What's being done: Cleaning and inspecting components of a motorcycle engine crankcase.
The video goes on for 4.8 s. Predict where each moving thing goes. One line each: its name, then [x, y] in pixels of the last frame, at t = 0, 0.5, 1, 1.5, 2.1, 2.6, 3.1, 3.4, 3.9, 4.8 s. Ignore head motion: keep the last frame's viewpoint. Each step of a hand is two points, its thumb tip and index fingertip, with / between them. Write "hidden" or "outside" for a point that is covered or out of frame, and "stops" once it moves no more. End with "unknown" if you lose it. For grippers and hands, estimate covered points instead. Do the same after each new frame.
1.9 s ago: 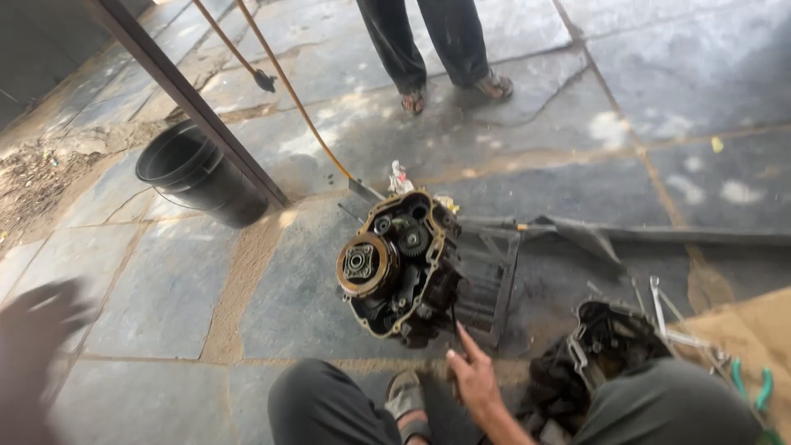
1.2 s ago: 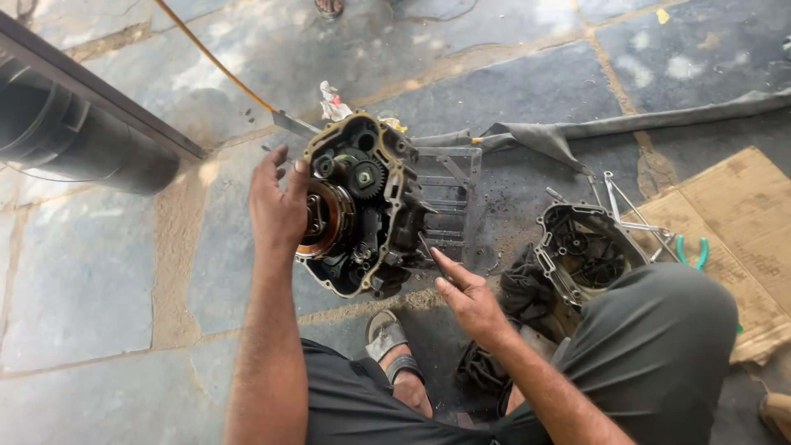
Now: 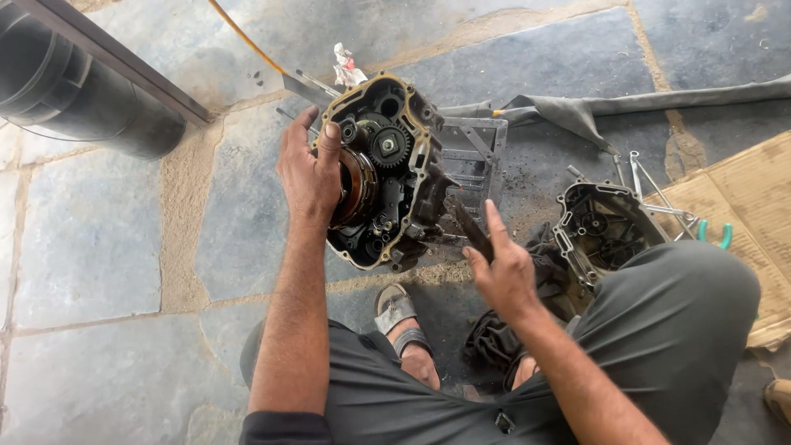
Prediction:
open engine crankcase with gears: [383, 173] [379, 172] [379, 167] [383, 168] [384, 172] [379, 185] [381, 186] [390, 189] [389, 182] [392, 176]
flat metal scraper blade: [477, 235] [504, 192] [472, 164] [489, 223] [492, 255] [494, 213] [506, 220] [505, 220] [504, 208] [502, 212]
left hand: [335, 125]/[314, 114] [342, 119]/[318, 108] [345, 115]/[318, 104] [346, 115]/[319, 107] [347, 120]/[320, 110] [339, 128]/[316, 118] [337, 142]/[315, 133] [347, 129]/[323, 119] [347, 128]/[322, 120] [341, 127]/[319, 120]
right hand: [466, 246]/[478, 210] [496, 210]/[492, 203] [454, 172]/[454, 171] [461, 215]/[454, 208] [460, 237]/[454, 227] [477, 203]/[467, 195] [482, 220]/[468, 216] [453, 216]/[449, 200] [456, 205]/[453, 202] [453, 212]/[453, 208]

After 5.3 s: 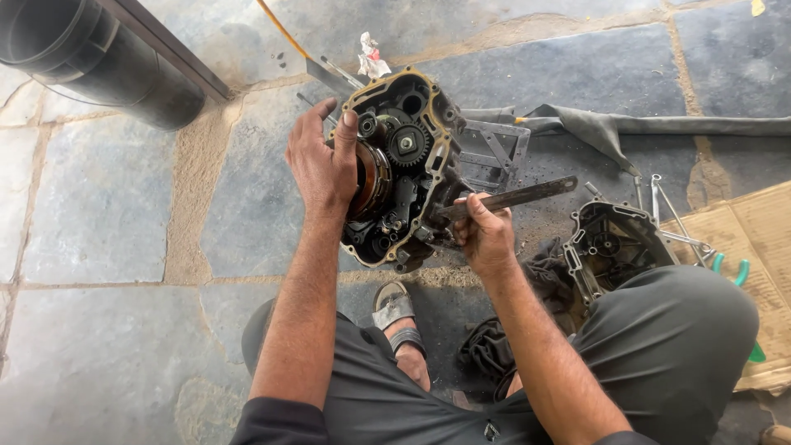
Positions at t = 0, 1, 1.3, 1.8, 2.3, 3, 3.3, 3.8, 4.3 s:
flat metal scraper blade: [509, 199] [506, 220] [505, 217] [505, 217] [501, 219] [487, 252] [462, 244] [445, 273] [446, 266]
right hand: [467, 197]/[463, 209] [458, 220]/[467, 236] [458, 214]/[463, 232] [453, 224]/[457, 236] [452, 217]/[451, 232] [477, 253]/[478, 251] [466, 284]/[459, 240] [443, 300]/[450, 245] [447, 295]/[453, 236]

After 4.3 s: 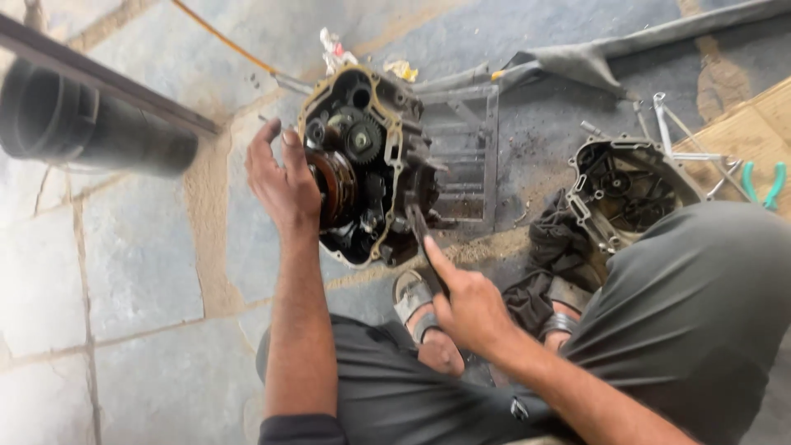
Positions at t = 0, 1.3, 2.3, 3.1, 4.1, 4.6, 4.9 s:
flat metal scraper blade: [431, 257] [427, 247] [488, 167] [480, 161] [472, 157] stops
right hand: [440, 285]/[431, 225] [438, 272]/[430, 212] [514, 169]/[482, 155] [472, 173]/[462, 153] [473, 158]/[461, 141] [477, 161]/[464, 145] [474, 165]/[462, 149]

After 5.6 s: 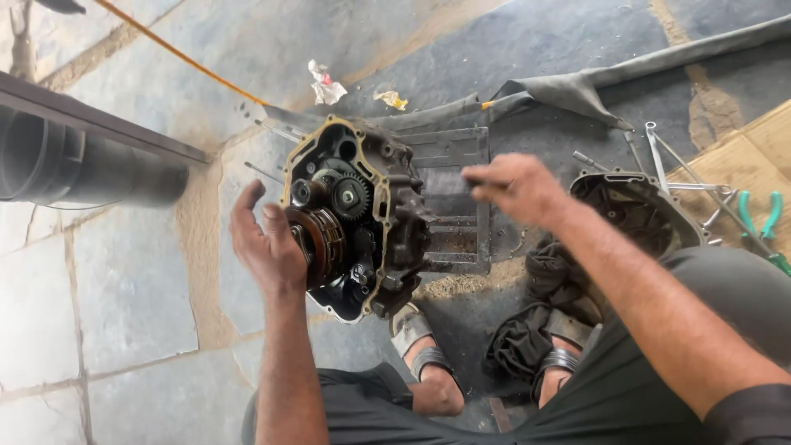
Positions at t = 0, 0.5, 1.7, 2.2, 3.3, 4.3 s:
flat metal scraper blade: [476, 182] [478, 188] [440, 226] [437, 209] [444, 209] [444, 216]
right hand: [467, 197]/[453, 184] [464, 209]/[455, 188] [433, 229]/[417, 197] [428, 219]/[412, 189] [440, 211]/[425, 191] [438, 229]/[419, 203]

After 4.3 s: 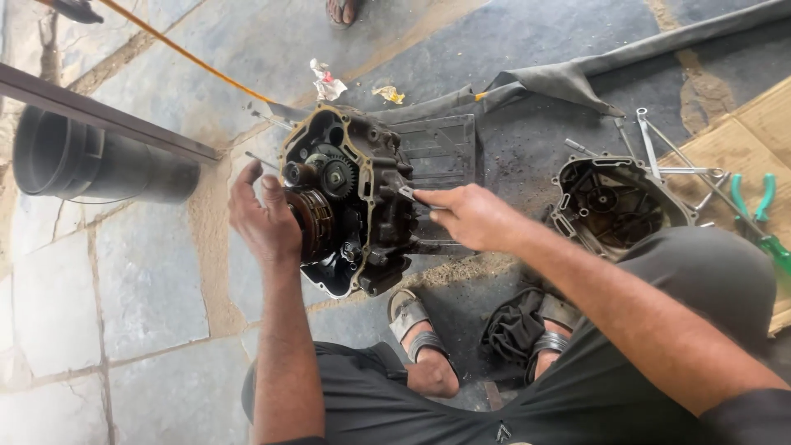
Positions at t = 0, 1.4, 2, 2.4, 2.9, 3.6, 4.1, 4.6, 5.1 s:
flat metal scraper blade: [435, 206] [451, 124] [448, 81] [431, 70] [451, 91] [440, 97] [413, 90] [416, 100] [455, 100]
left hand: [270, 178]/[256, 165] [274, 178]/[265, 164] [275, 178]/[265, 166] [278, 180]/[267, 168] stops
right hand: [429, 218]/[412, 194] [428, 151]/[426, 136] [421, 89]/[423, 86] [407, 65]/[414, 68] [421, 98]/[416, 121] [387, 120]/[388, 119] [381, 124]/[381, 128] [387, 129]/[385, 133] [408, 130]/[404, 131]

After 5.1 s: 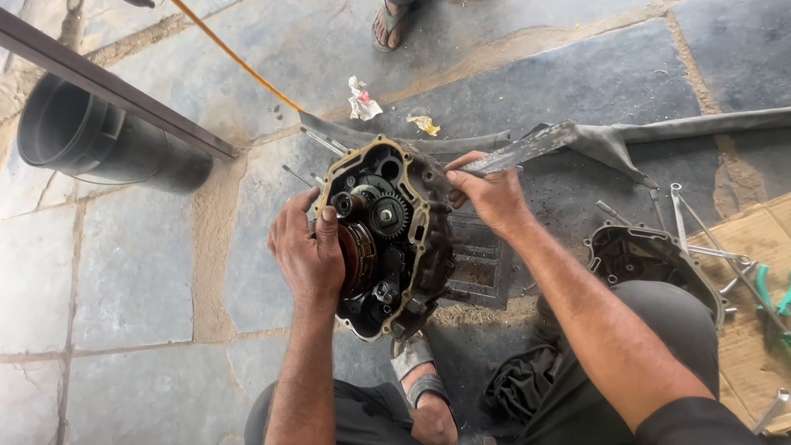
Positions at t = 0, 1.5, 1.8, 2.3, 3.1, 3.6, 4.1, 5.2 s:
flat metal scraper blade: [510, 153] [493, 146] [513, 136] [473, 169] [476, 153] [464, 158] [459, 151] [457, 188]
right hand: [457, 174]/[452, 174] [443, 170]/[440, 173] [449, 163]/[445, 166] [431, 173]/[427, 176] [436, 175]/[435, 182] [425, 173]/[423, 173] [433, 164]/[429, 168] [428, 175]/[425, 178]

